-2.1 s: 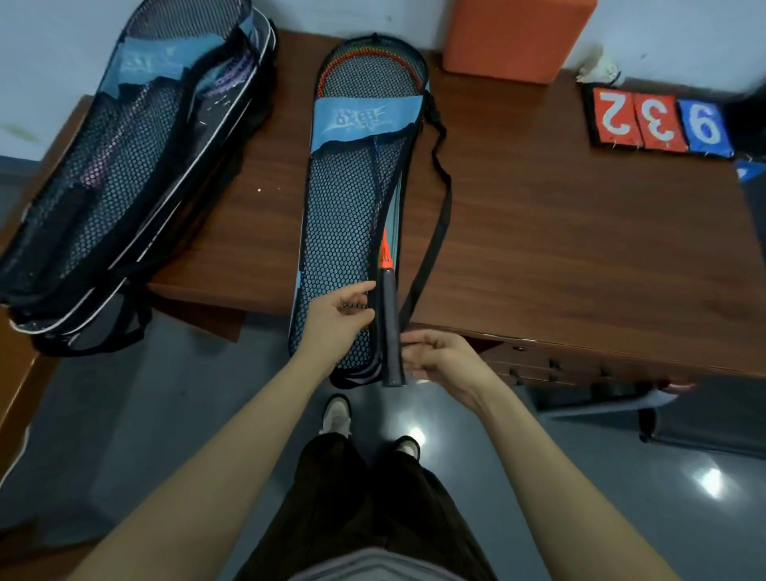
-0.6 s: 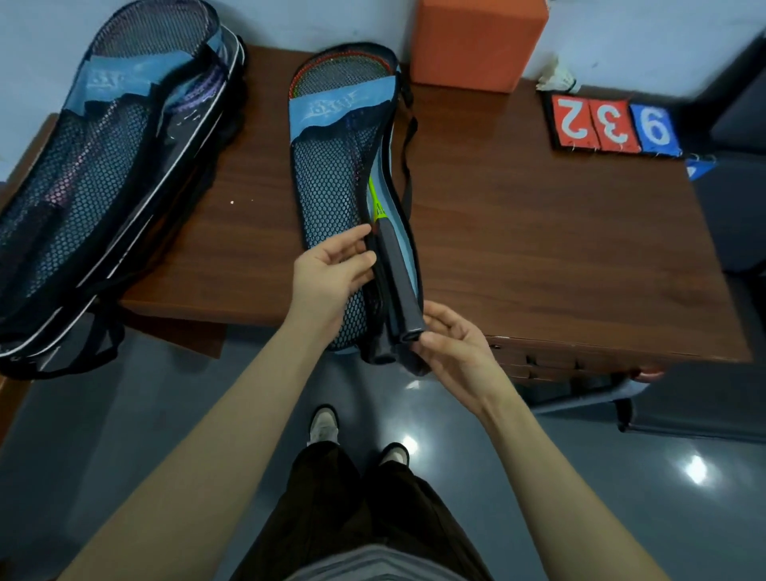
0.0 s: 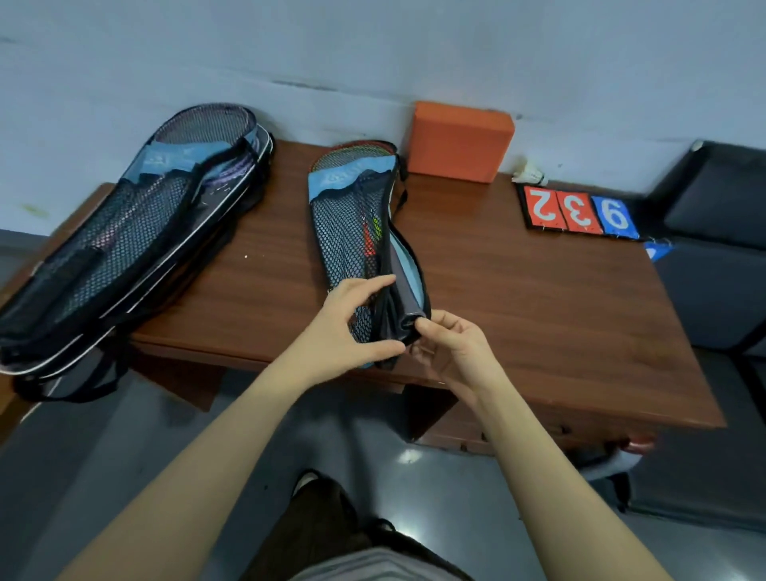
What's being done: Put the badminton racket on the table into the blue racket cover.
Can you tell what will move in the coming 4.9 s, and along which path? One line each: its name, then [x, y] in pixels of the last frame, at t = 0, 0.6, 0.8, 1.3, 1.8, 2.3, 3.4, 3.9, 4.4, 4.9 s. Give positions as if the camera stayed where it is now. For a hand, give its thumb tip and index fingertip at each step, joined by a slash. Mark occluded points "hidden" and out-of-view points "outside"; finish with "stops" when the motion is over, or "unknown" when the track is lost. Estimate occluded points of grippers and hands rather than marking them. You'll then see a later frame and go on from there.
blue mesh racket cover: [357, 234] [360, 248] [364, 248] [384, 262] [371, 248] [368, 248] [348, 231] [340, 233] [335, 226] [337, 224]
orange-red badminton racket: [365, 234] [364, 234] [366, 242] [389, 263] [375, 258] [375, 257] [356, 243] [347, 247] [347, 254] [352, 252]
neon green badminton racket: [376, 224] [376, 233] [378, 242] [398, 261] [383, 257] [382, 258] [363, 242] [355, 245] [355, 252] [360, 249]
left hand: [403, 340]/[399, 277] [379, 340]/[380, 336] [384, 354]/[380, 322] [430, 373]/[436, 357] [355, 259]/[350, 251] [351, 244]/[348, 232] [368, 172]/[362, 171] [346, 179]/[349, 168] [334, 173]/[334, 159] [336, 161]/[335, 151]
right hand: [416, 326]/[419, 323] [414, 324]/[422, 330] [413, 341]/[427, 342] [456, 365]/[457, 375] [408, 276]/[416, 277] [400, 249]/[403, 247] [364, 199]/[364, 194] [353, 197]/[350, 193] [346, 188]/[346, 180] [358, 187]/[356, 189]

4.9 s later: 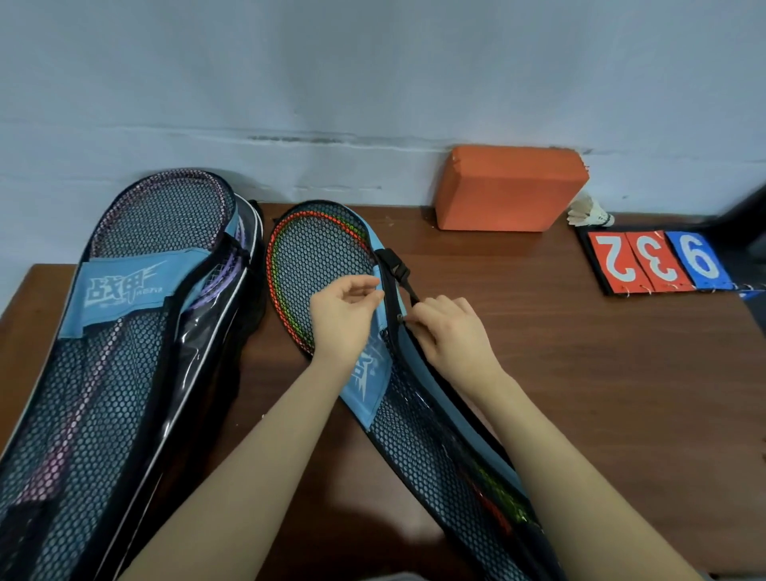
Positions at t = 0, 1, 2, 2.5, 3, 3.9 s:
blue mesh racket cover: [401, 395] [448, 408] [468, 394] [488, 386] [515, 388] [476, 360]
orange-red badminton racket: [437, 449] [458, 422] [481, 410] [497, 400] [517, 387] [478, 365]
neon green badminton racket: [449, 443] [470, 414] [489, 398] [504, 387] [522, 380] [484, 359]
left hand: [380, 290]/[379, 280] [470, 345]/[467, 348] [532, 383]/[528, 382] [530, 359]/[529, 355] [631, 415]/[622, 406] [544, 398]/[532, 381]
right hand: [417, 324]/[415, 328] [496, 365]/[493, 370] [568, 402]/[567, 406] [652, 424]/[653, 431] [681, 426]/[684, 431] [631, 421]/[624, 399]

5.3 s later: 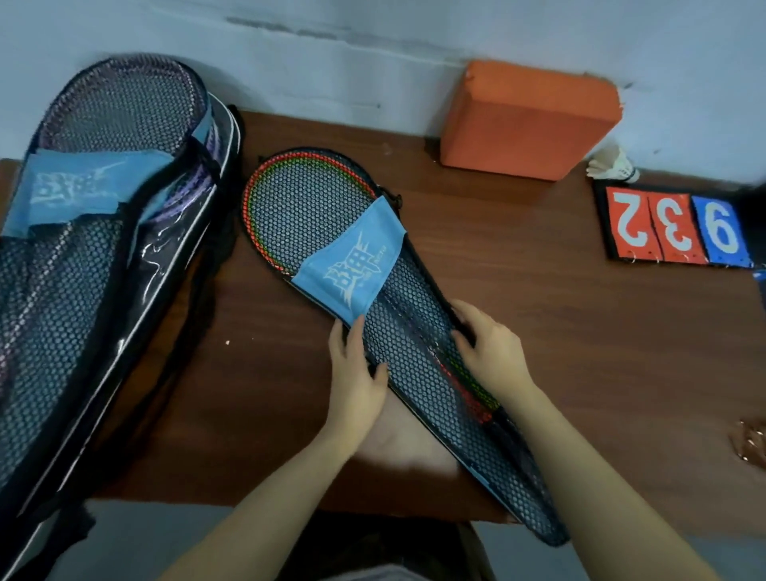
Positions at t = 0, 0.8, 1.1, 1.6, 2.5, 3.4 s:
blue mesh racket cover: [395, 317] [404, 336] [392, 365] [271, 435] outside [37, 303]
orange-red badminton racket: [409, 332] [402, 342] [385, 365] [258, 433] outside [21, 308]
neon green badminton racket: [418, 326] [413, 342] [397, 365] [280, 427] outside [39, 307]
left hand: [385, 360]/[362, 311] [377, 371]/[362, 336] [352, 355]/[344, 325] [188, 395]/[169, 350] outside outside
right hand: [455, 331]/[450, 299] [443, 356]/[456, 311] [432, 353]/[440, 312] [321, 376]/[327, 324] outside/[2, 242] [84, 310]/[115, 272]

